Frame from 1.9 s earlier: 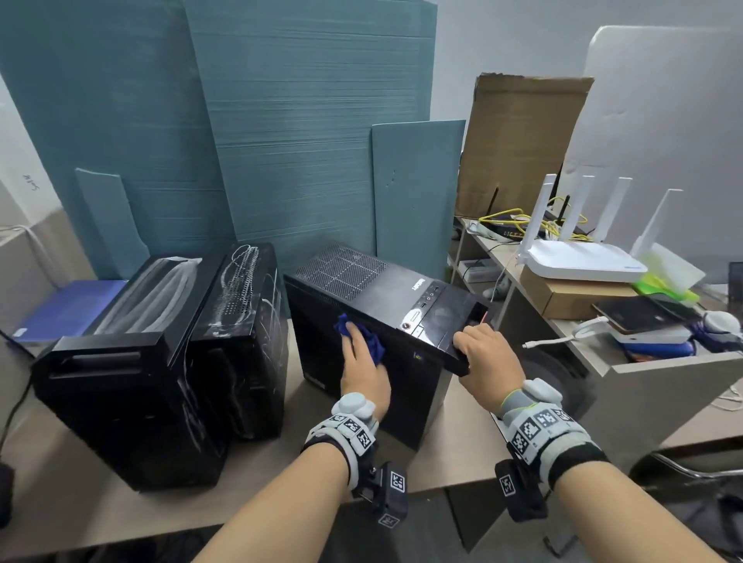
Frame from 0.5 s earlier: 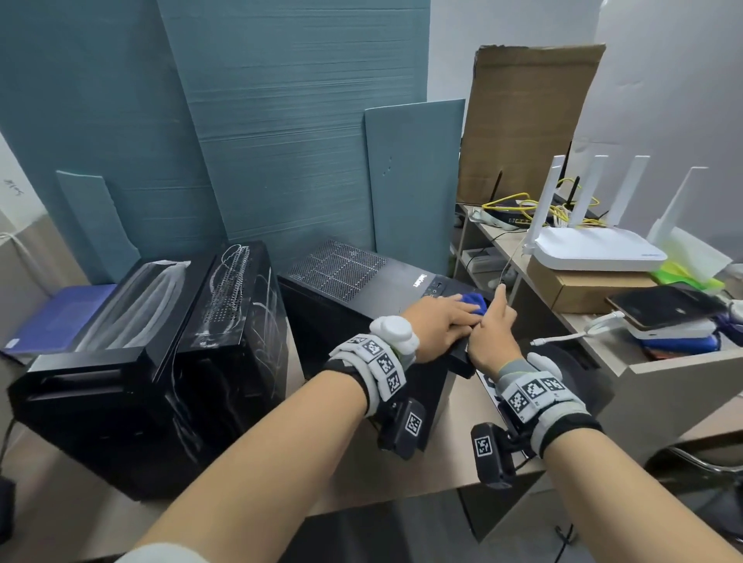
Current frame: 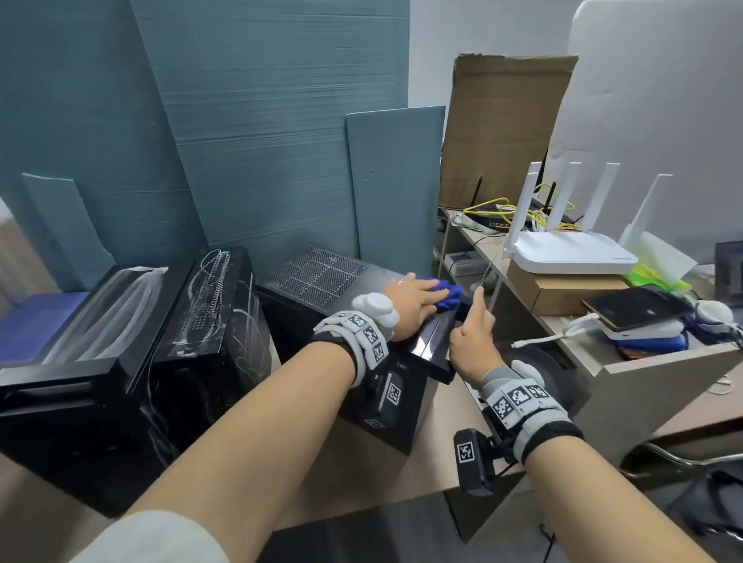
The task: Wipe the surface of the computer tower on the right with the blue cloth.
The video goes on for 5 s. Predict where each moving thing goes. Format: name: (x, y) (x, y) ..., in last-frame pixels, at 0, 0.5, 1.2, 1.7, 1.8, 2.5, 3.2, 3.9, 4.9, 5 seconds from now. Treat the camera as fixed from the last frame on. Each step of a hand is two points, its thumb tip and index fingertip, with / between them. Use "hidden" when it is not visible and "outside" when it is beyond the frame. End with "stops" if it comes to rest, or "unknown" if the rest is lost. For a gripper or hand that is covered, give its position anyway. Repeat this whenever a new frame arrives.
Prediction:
blue cloth: (447, 294) (412, 284) (427, 279) (417, 283) (418, 286) (404, 295) (393, 296) (351, 343) (375, 308) (367, 309)
black Lenovo computer tower: (360, 342) (365, 341) (369, 341) (370, 339) (370, 340) (368, 337) (374, 332) (373, 332) (369, 332) (367, 333)
left hand: (430, 301)/(442, 287) (402, 301)/(415, 285) (408, 293)/(428, 289) (406, 298)/(429, 289) (405, 296)/(426, 292) (408, 301)/(411, 294) (404, 304)/(410, 305) (399, 321)/(401, 318) (386, 314)/(389, 314) (383, 317)/(387, 316)
right hand: (459, 335)/(481, 291) (456, 331)/(475, 293) (455, 340)/(483, 298) (460, 337)/(486, 296) (456, 338)/(477, 295) (437, 313)/(439, 285) (439, 307)/(438, 291) stops

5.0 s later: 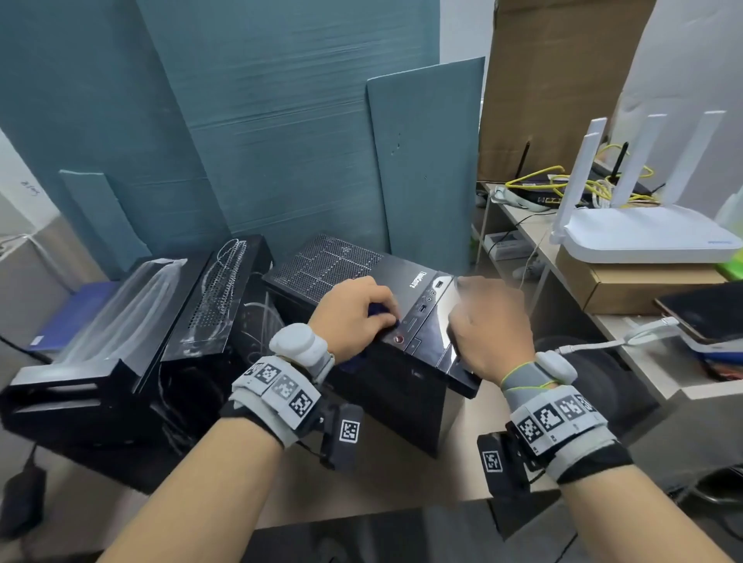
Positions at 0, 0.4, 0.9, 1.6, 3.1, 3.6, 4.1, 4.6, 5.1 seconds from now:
blue cloth: (376, 310) (360, 364) (419, 315) (385, 249) (345, 255) (331, 262) (330, 271) (364, 290) (301, 287)
black Lenovo computer tower: (378, 334) (381, 331) (387, 332) (393, 339) (405, 335) (402, 339) (403, 336) (401, 337) (396, 340)
left hand: (394, 319)/(398, 318) (412, 348)/(417, 347) (429, 325)/(429, 318) (375, 268)/(387, 250) (333, 266)/(345, 258) (323, 264)/(324, 266) (334, 274)/(324, 281) (356, 302)/(366, 298) (288, 290)/(300, 285)
right hand: (462, 305)/(461, 283) (460, 306)/(462, 285) (500, 308)/(484, 279) (489, 329)/(502, 295) (420, 275)/(419, 248) (420, 276)/(419, 249) (397, 282)/(396, 255) stops

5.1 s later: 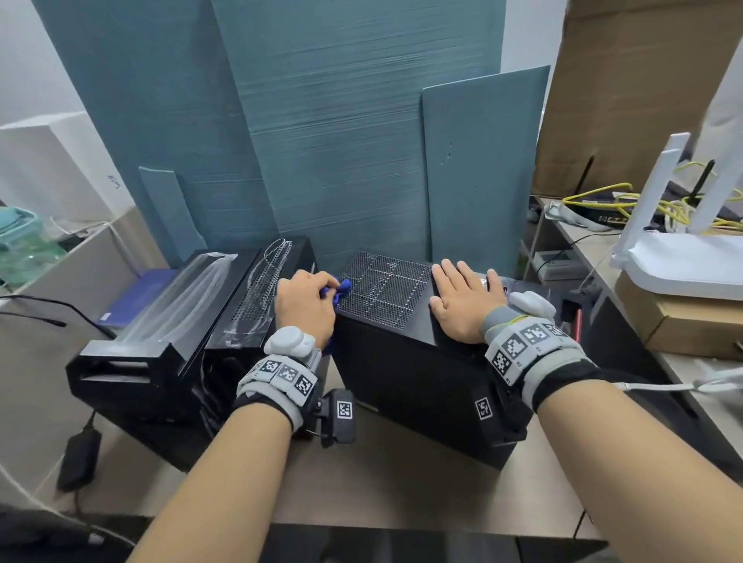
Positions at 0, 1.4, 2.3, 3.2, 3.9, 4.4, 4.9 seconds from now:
blue cloth: (339, 290) (422, 322) (435, 331) (433, 314) (367, 270) (406, 284) (419, 279)
black Lenovo computer tower: (430, 354) (431, 353) (439, 349) (438, 353) (444, 350) stops
left hand: (326, 292)/(338, 289) (420, 338)/(419, 326) (432, 361)/(425, 327) (415, 317)/(441, 305) (365, 258)/(374, 249) (416, 275)/(406, 275) (429, 269)/(402, 268)
right hand: (435, 294)/(437, 267) (449, 297)/(444, 269) (471, 302)/(462, 276) (472, 305)/(473, 274) stops

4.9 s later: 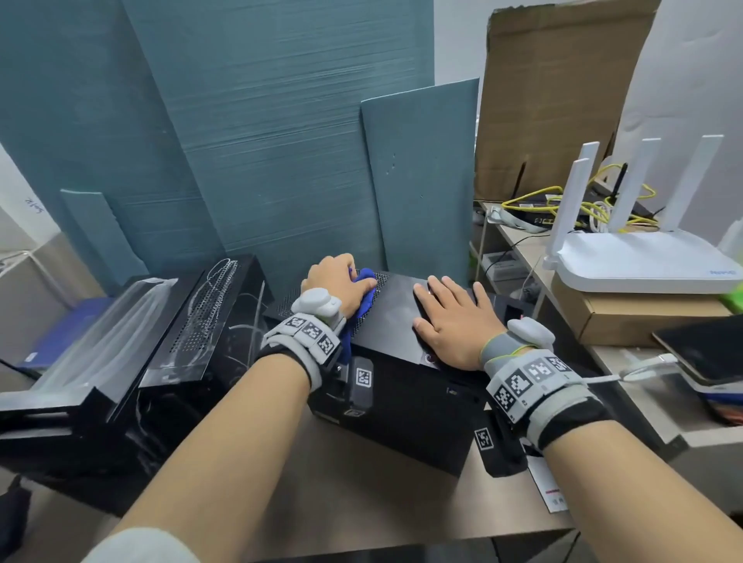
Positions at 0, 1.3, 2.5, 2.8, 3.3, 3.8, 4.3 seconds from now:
blue cloth: (365, 294) (362, 283) (321, 317) (303, 322) (314, 304) (298, 325) (307, 352)
black Lenovo computer tower: (395, 366) (388, 371) (369, 374) (364, 372) (359, 369) (330, 352) (315, 389)
left hand: (373, 282)/(346, 283) (361, 280)/(358, 269) (311, 284)/(317, 270) (286, 283)/(291, 272) (330, 315)/(325, 285) (324, 313)/(322, 267) (330, 371)/(311, 332)
right hand: (417, 315)/(418, 283) (427, 317)/(441, 282) (453, 319)/(507, 299) (445, 316)/(531, 301) (431, 303)/(489, 329) (370, 284)/(427, 250) (332, 328)/(363, 246)

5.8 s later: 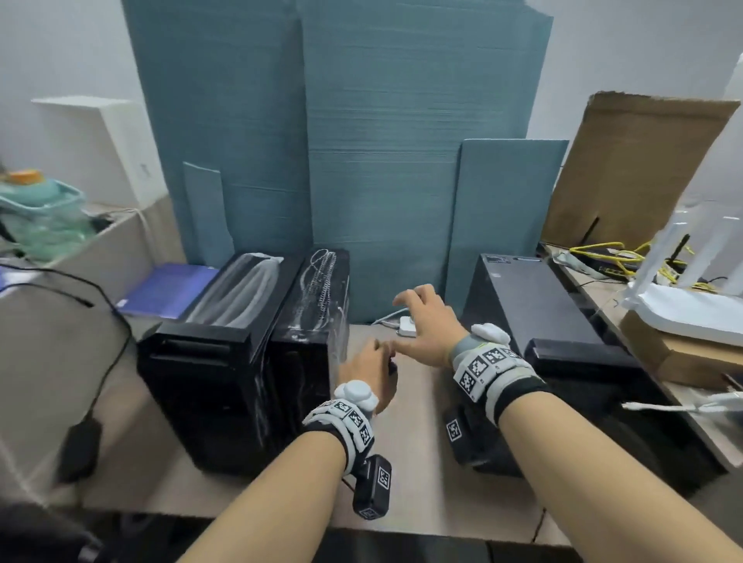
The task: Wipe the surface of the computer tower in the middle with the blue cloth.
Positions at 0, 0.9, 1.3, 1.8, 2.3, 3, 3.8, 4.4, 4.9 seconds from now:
blue cloth: hidden (300, 350) (345, 362) (330, 373) (358, 374) (443, 348) (427, 355) (423, 391) (423, 415)
slim black computer tower with perforated top: (311, 342) (330, 334) (354, 327) (349, 327) (370, 338) (395, 363) (419, 372) (419, 368) (418, 365)
left hand: (394, 362)/(389, 358) (299, 344)/(283, 322) (337, 352)/(339, 323) (324, 345)/(328, 320) (361, 347)/(365, 321) (433, 357)/(440, 356) (423, 354)/(433, 354) (426, 354)/(439, 342) (439, 354)/(459, 346)
right hand: (386, 343)/(396, 308) (332, 357)/(330, 314) (379, 335)/(377, 295) (328, 335)/(377, 292) (371, 345)/(405, 302) (424, 384)/(454, 348) (428, 382)/(467, 365) (426, 386)/(462, 366) (427, 386)/(460, 366)

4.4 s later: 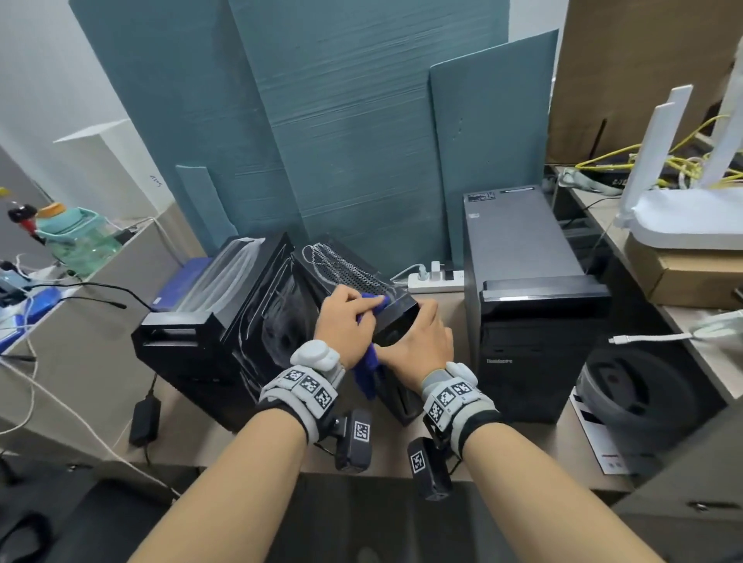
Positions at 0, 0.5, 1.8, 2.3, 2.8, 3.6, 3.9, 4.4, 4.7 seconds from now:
blue cloth: (369, 348) (370, 371) (354, 333) (385, 279) (363, 275) (329, 271) (344, 254) (346, 252) (312, 239)
slim black computer tower with perforated top: (362, 327) (362, 325) (353, 316) (350, 311) (354, 314) (348, 322) (343, 318) (344, 318) (345, 313)
left hand: (367, 312)/(385, 298) (380, 311)/(407, 300) (358, 273)/(380, 265) (376, 284)/(399, 273) (355, 278)/(378, 266) (331, 253)/(334, 239) (337, 268)/(349, 253) (340, 267)/(352, 254) (311, 246)/(316, 235)
right hand: (370, 343)/(412, 319) (370, 344)/(412, 319) (360, 327)/(405, 286) (375, 317)/(417, 263) (368, 322)/(398, 268) (339, 308)/(377, 257) stops

